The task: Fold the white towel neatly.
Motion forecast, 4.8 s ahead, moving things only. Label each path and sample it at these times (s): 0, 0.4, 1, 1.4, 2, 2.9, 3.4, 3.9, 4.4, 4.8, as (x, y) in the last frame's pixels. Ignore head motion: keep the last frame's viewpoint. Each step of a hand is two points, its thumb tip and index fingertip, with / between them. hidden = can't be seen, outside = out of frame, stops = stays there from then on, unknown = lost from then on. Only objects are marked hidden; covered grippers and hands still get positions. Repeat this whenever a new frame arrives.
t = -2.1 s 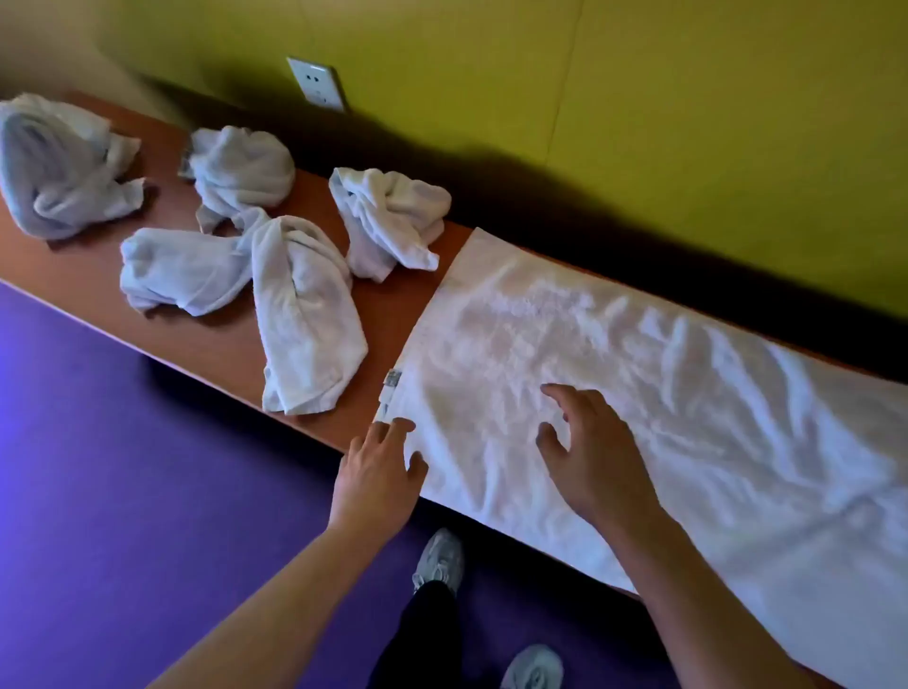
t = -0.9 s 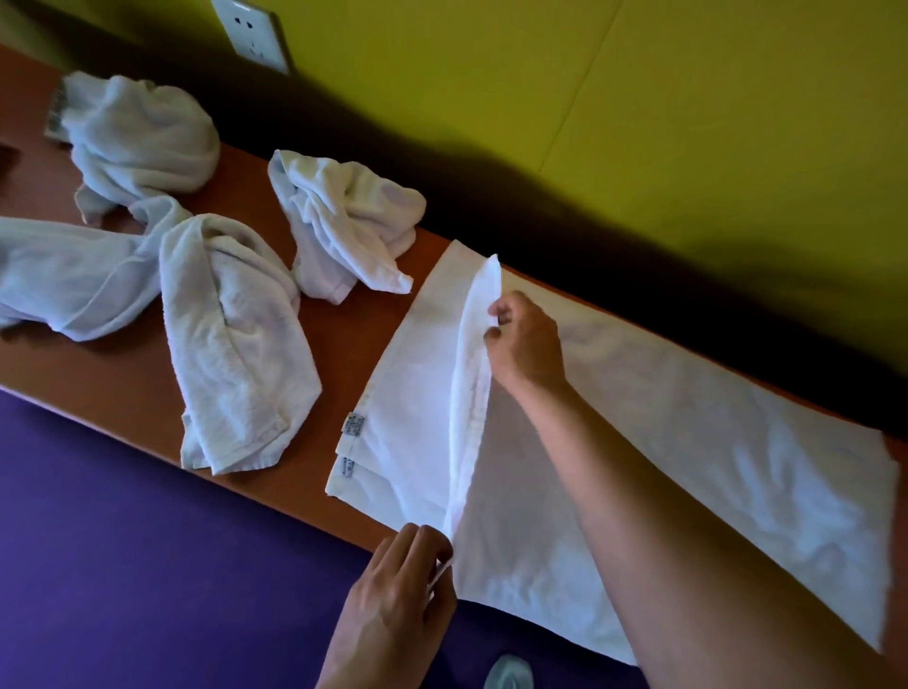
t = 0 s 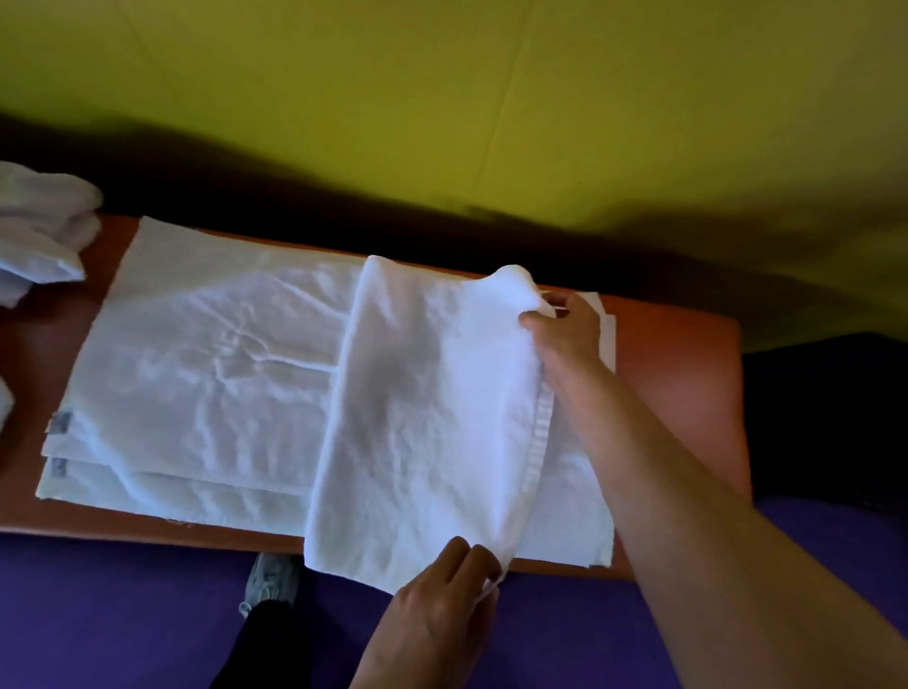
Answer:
white towel: (433, 419) (487, 430) (499, 416) (499, 417) (507, 425) (508, 424) (528, 395) (520, 355) (512, 349) (516, 332)
left hand: (497, 600)/(500, 596) (622, 570)/(619, 566) (382, 555)/(372, 515) (385, 536)/(374, 542) (381, 536)/(372, 540) (373, 525)/(376, 541) (392, 460)/(390, 446) (415, 276)/(409, 289) (406, 353)/(380, 344) (450, 356)/(436, 346)
right hand: (523, 317)/(535, 300) (628, 340)/(643, 314) (584, 542)/(590, 511) (579, 577)/(583, 588) (594, 571)/(590, 568) (557, 542)/(555, 540) (636, 468)/(643, 486) (642, 315)/(635, 324) (577, 348)/(586, 324) (518, 342)/(517, 345)

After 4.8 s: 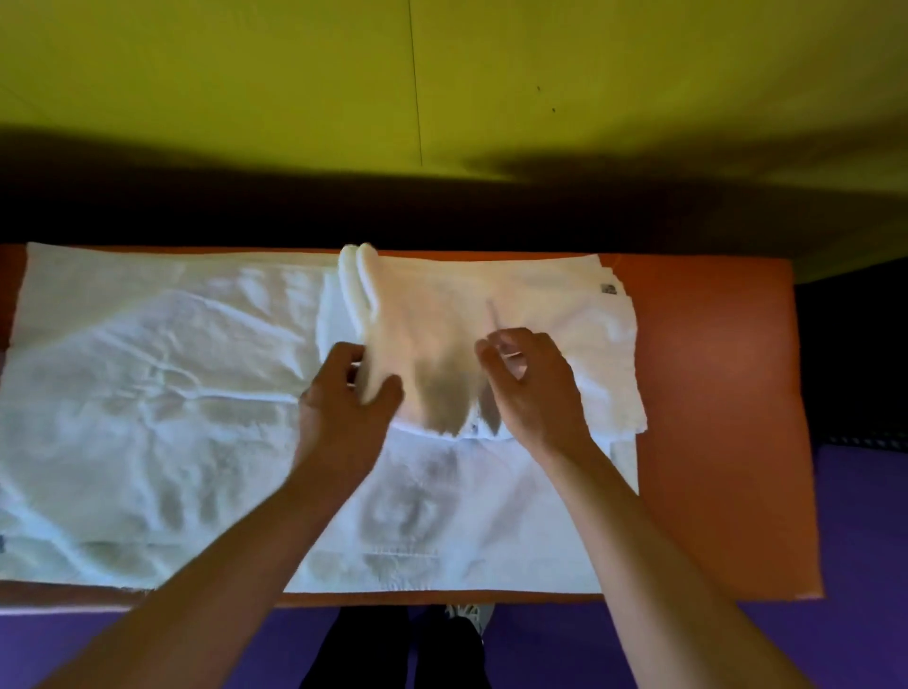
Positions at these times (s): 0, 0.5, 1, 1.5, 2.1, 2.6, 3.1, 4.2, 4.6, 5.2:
white towel: (475, 334) (565, 328) (571, 345) (584, 357) (766, 345) (743, 351) (735, 355) (735, 355) (735, 355) hidden
white towel: (255, 405) (255, 405) (255, 405) (255, 405) (255, 405) (255, 405) (255, 405) (319, 464) (149, 480) outside
left hand: (394, 376)/(375, 365) (529, 397)/(526, 369) (548, 372)/(499, 350) (555, 351)/(521, 342) (725, 296)/(678, 263) (620, 486)/(619, 437) (556, 574)/(572, 557) (491, 533)/(503, 531) (351, 529)/(341, 537) outside
right hand: (482, 344)/(486, 345) (611, 316)/(617, 310) (613, 376)/(629, 351) (657, 391)/(606, 397) (825, 390)/(830, 374) (718, 415)/(724, 376) (639, 441)/(634, 418) (563, 357)/(560, 362) (476, 285)/(480, 274) (80, 256)/(70, 281)

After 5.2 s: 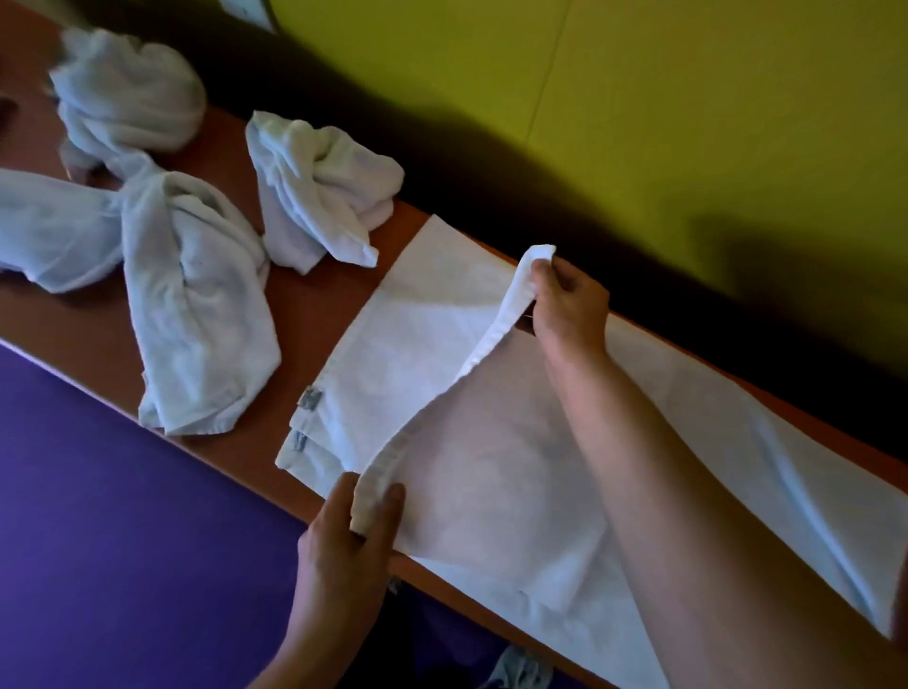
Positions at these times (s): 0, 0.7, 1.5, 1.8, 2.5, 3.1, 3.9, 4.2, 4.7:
white towel: (475, 426) (480, 392) (461, 422) (474, 419) (492, 378) (485, 368) (440, 344) (432, 346) (446, 365)
left hand: (398, 489)/(387, 511) (315, 410)/(306, 419) (285, 458)/(282, 456) (296, 439)/(310, 432) (412, 302)/(402, 272) (423, 415)/(436, 369) (365, 339)/(357, 334) (353, 353)/(341, 358) (366, 368)/(355, 339)
right hand: (538, 269)/(527, 287) (560, 460)/(574, 461) (579, 596)/(595, 588) (629, 558)/(619, 557) (643, 381)/(658, 383) (586, 402)/(592, 397) (488, 350)/(509, 360) (457, 348)/(481, 358) (467, 355)/(481, 333)

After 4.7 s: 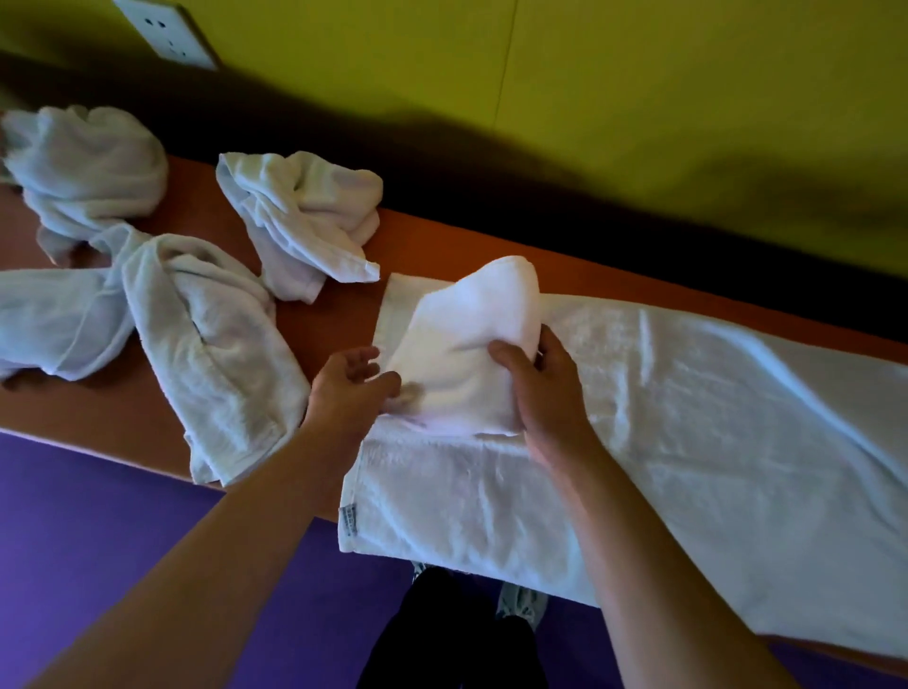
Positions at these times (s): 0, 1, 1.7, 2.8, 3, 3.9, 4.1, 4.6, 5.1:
white towel: (465, 355) (826, 592) outside outside stops
white towel: (653, 455) (653, 455) (653, 455) (653, 455) (640, 465) (646, 472) (599, 471) (498, 464) (497, 418)
left hand: (401, 379)/(381, 354) (898, 643)/(875, 585) outside (835, 674)/(855, 633) (830, 645)/(854, 626) (862, 629)/(857, 639) (722, 637)/(727, 662) (401, 592)/(408, 642) (353, 535)/(351, 563)
right hand: (494, 345)/(502, 322) outside outside outside outside (901, 356)/(882, 345) (770, 318)/(747, 321) (465, 309)/(455, 315) (522, 440)/(525, 420)

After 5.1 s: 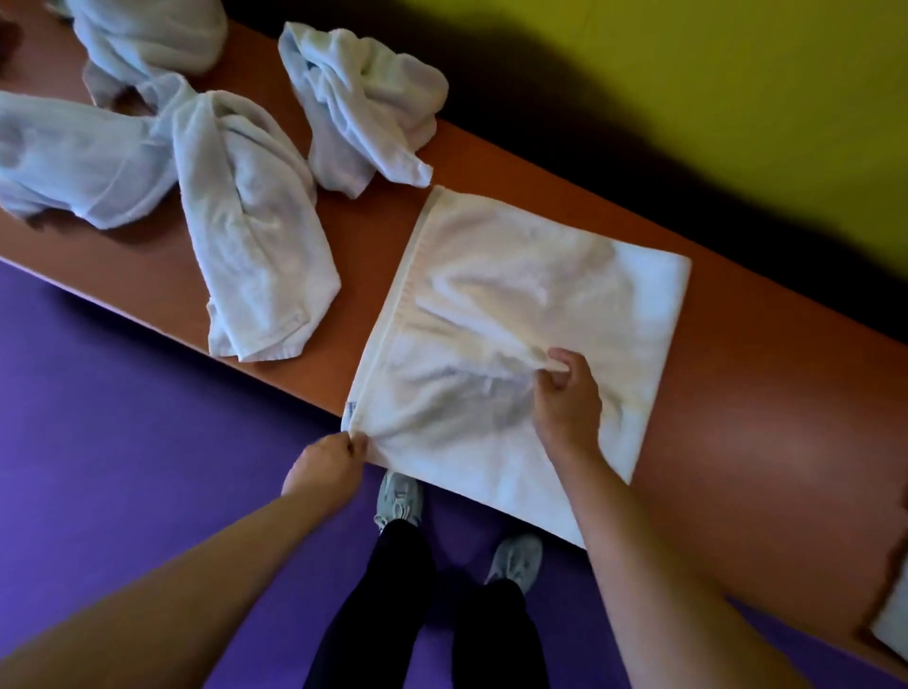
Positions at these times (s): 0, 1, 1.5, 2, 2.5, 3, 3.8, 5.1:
white towel: (514, 355) (535, 400) (553, 340) (548, 326) (540, 324) (481, 290) (460, 310) outside
left hand: (360, 432)/(353, 460) (365, 479)/(359, 451) (438, 292)/(429, 285) (494, 325)/(505, 288) (501, 373)/(521, 327) (404, 339)/(388, 295) (428, 305)/(387, 304) outside
right hand: (542, 370)/(547, 353) (678, 522)/(684, 515) (719, 350)/(710, 336) (668, 319)/(696, 302) (642, 367)/(649, 356) (485, 288)/(501, 271) (522, 304)/(507, 322) outside

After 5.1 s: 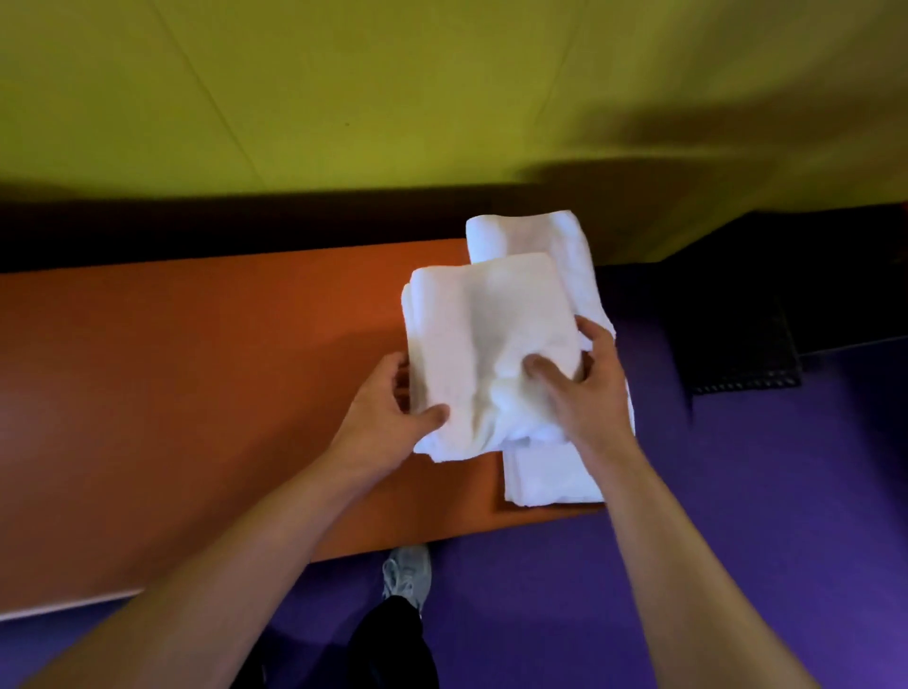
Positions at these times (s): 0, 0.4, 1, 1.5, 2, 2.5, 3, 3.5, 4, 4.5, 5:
white towel: (490, 355) (539, 288) (545, 288) (545, 288) (545, 288) hidden hidden hidden hidden hidden hidden
left hand: (451, 411)/(418, 358) (516, 328)/(496, 262) (468, 338)/(469, 291) (346, 366)/(340, 323) (107, 433)/(95, 391) outside outside outside outside outside outside
right hand: (531, 361)/(566, 320) (589, 283)/(624, 252) (521, 324)/(531, 282) (411, 330)/(417, 288) (201, 363)/(189, 322) outside outside outside outside outside outside

